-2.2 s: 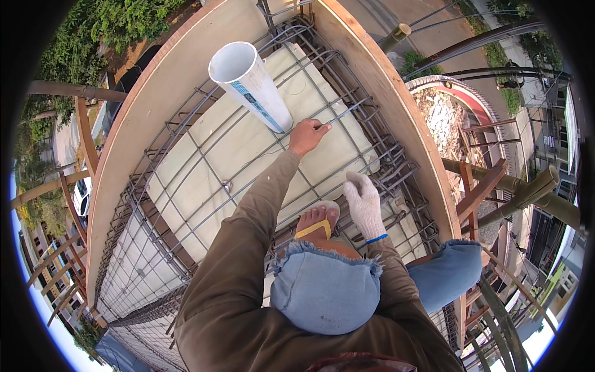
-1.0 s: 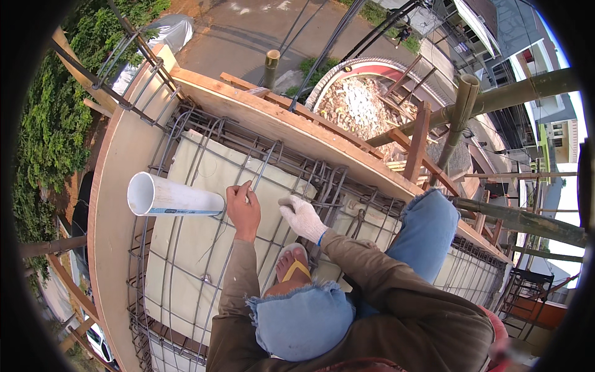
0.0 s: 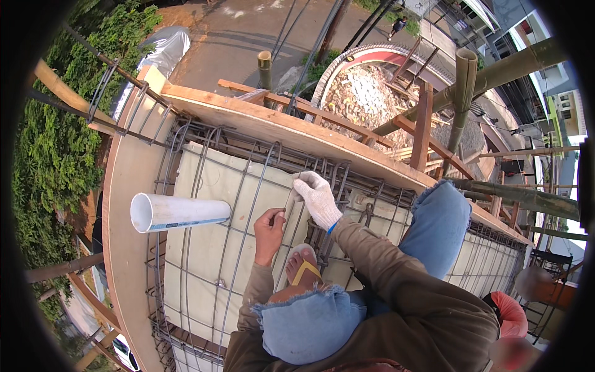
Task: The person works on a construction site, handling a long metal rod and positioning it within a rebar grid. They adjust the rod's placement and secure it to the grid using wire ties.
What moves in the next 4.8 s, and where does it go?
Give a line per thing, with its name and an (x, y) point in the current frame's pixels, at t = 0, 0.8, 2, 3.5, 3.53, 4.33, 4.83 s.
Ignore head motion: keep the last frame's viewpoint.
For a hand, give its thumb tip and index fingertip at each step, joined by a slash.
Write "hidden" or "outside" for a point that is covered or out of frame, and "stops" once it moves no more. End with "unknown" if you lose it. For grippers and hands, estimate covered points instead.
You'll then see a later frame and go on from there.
thin metal tie wire: (288, 197) (284, 196) (299, 189) (295, 209) (295, 207) hidden hidden
left hand: (282, 213)/(284, 210) (274, 219)/(275, 216) (295, 207)/(298, 204) (257, 231)/(259, 233) (255, 233)/(258, 234) (252, 241)/(247, 237) (285, 274)/(286, 274)
right hand: (297, 183)/(294, 179) (295, 173)/(292, 172) (305, 157)/(303, 154) (305, 145)/(303, 144) (308, 144)/(307, 143) (340, 125)/(339, 124) (320, 161)/(320, 161)

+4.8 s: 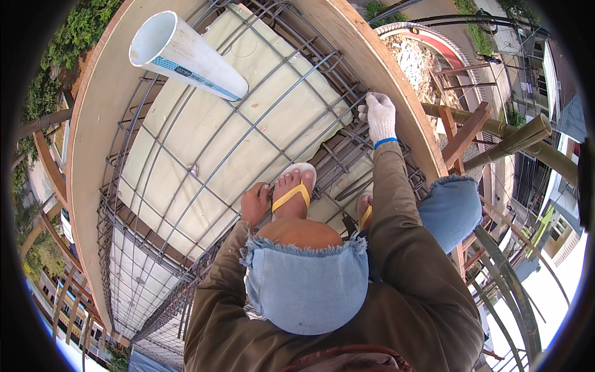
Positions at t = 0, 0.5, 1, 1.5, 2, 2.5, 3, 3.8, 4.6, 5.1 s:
thin metal tie wire: hidden hidden hidden hidden (304, 92) (253, 132) (249, 151) (252, 154) (254, 142) (252, 141)
left hand: (267, 187)/(267, 187) (266, 186)/(266, 186) (270, 186)/(271, 184) (266, 176)/(267, 170) (294, 118)/(302, 127) (246, 159)/(248, 167) (248, 170)/(252, 178) stops
right hand: (369, 94)/(367, 95) (372, 87)/(370, 90) (366, 78)/(362, 83) (357, 76)/(357, 79) (346, 52)/(341, 54) (345, 88)/(345, 86) (342, 85)/(341, 83) (347, 88)/(346, 86) (351, 85)/(349, 85) (353, 84)/(351, 84)

